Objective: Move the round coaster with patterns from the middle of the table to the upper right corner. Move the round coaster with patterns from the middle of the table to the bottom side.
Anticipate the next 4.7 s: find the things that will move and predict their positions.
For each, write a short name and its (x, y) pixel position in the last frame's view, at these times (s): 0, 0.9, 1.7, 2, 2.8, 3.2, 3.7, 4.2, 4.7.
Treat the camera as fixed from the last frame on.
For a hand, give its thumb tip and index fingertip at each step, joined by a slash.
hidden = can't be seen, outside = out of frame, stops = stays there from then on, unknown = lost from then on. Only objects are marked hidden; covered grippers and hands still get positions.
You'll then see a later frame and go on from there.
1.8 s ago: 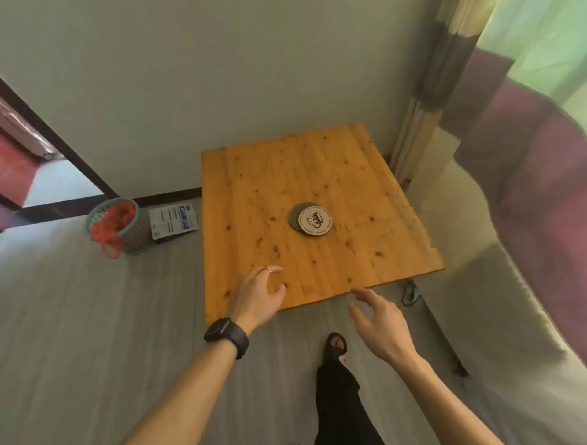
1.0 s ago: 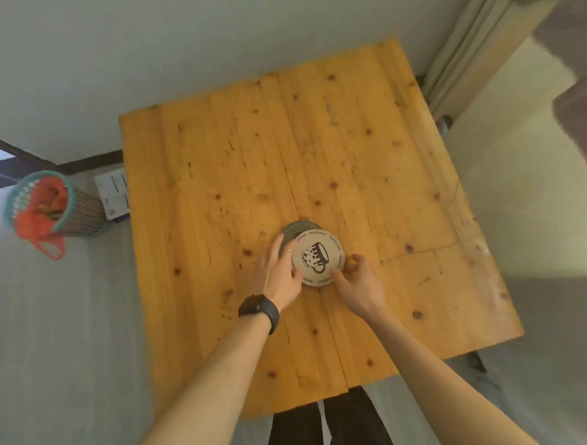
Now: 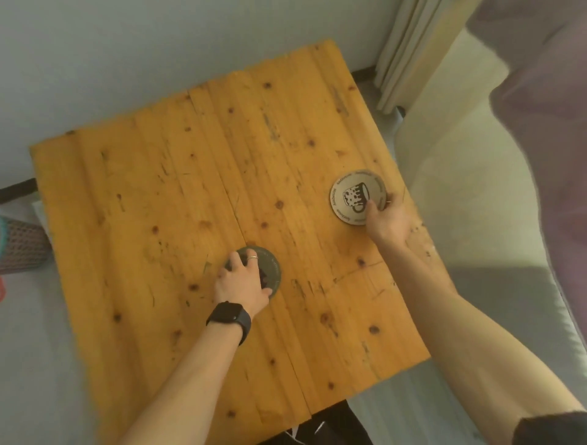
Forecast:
beige round coaster with mug pattern: (358, 197) (366, 200) (359, 196) (362, 200) (367, 176) (365, 177) (360, 180) (357, 183) (356, 184)
left hand: (270, 287)/(247, 250) (344, 202)/(336, 194) (339, 197)/(323, 210) (350, 190)/(349, 175) (346, 184)/(343, 168) (343, 186)/(340, 169) (338, 188)/(335, 171) (329, 192)/(323, 175) (238, 275)/(225, 269)
right hand: (373, 199)/(383, 198) (377, 206)/(392, 203) (386, 191)/(382, 180) (362, 223)/(370, 225) (382, 196)/(392, 184) (379, 197)/(389, 184) (372, 200)/(383, 188) (365, 205)/(380, 192) (260, 271)/(280, 260)

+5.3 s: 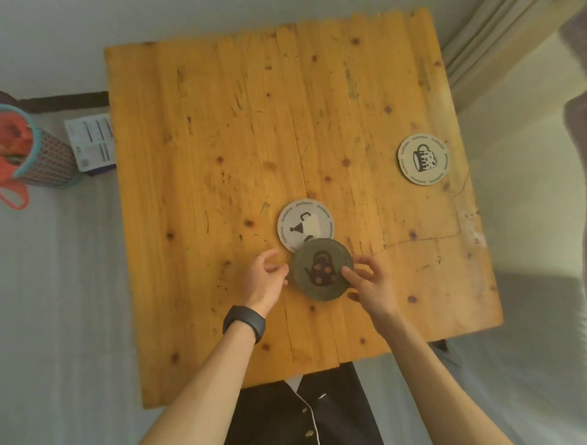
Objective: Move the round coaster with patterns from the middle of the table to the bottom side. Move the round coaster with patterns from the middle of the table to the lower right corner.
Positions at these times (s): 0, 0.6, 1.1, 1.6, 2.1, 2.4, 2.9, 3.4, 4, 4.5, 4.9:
green round coaster with dotted teapot pattern: (321, 269) (341, 306) (331, 310) (327, 312) stops
grey round coaster with white teapot pattern: (305, 225) (305, 225) (305, 225) (305, 225) (305, 225) (305, 228) (306, 241) (163, 315) (119, 320) (176, 219) (183, 214)
left hand: (285, 263)/(280, 251) (313, 310)/(308, 306) (303, 316)/(299, 311) (300, 318)/(296, 313) (291, 280)/(280, 272) (288, 238)/(274, 227) (269, 238)/(252, 230) (112, 315)/(119, 294) outside (109, 181)/(123, 174) (159, 201)/(192, 170)
right hand: (344, 265)/(349, 263) (361, 299)/(364, 289) (351, 303)/(355, 296) (346, 307)/(356, 303) (342, 274)/(353, 264) (318, 231)/(335, 221) (312, 249)/(322, 239) (178, 319)/(191, 310) (121, 337)/(130, 338) (182, 222)/(191, 227) (190, 223)/(195, 235)

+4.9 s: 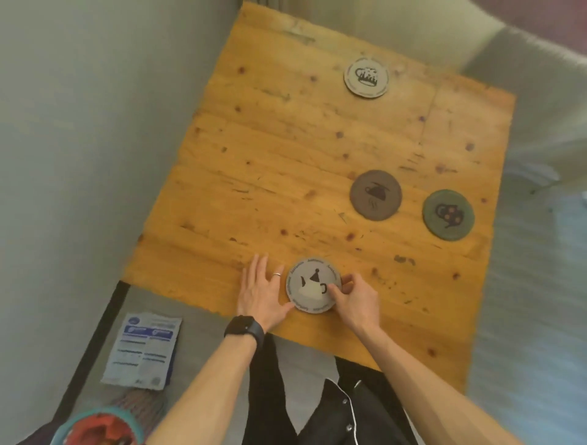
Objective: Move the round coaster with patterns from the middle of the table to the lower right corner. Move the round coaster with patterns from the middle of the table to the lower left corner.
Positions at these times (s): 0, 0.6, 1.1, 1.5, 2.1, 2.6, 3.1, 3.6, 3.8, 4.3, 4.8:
grey round coaster with white teapot pattern: (313, 285) (306, 284) (301, 276) stops
brown round coaster with steaming cup pattern: (375, 195) (375, 195) (375, 195) (375, 195) (377, 195) (359, 189) (186, 185) (181, 162) (208, 165) (231, 149) (228, 143)
left hand: (296, 298)/(280, 258) (287, 296)/(284, 252) (281, 289)/(281, 250) (281, 290)/(283, 251) (291, 214)/(292, 185) (293, 204)/(295, 179) (170, 162)/(178, 167) (157, 138)/(163, 140) (178, 132)/(187, 130) (218, 122)/(250, 123) (217, 122)/(242, 120)
right hand: (329, 282)/(341, 283) (305, 301)/(333, 278) (299, 289)/(329, 272) (302, 292)/(331, 274) (372, 199)/(407, 214) (365, 199)/(378, 191) (194, 183)/(214, 182) (185, 171)/(202, 175) (209, 171)/(222, 171) (231, 156)/(239, 163) (219, 154)/(244, 168)

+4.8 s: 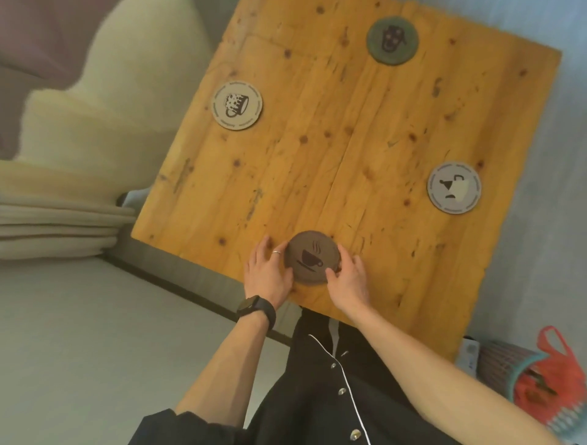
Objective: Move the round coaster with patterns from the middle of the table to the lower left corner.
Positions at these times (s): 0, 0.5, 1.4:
right hand: (328, 267)/(339, 242) (314, 285)/(335, 251) (316, 279)/(334, 245)

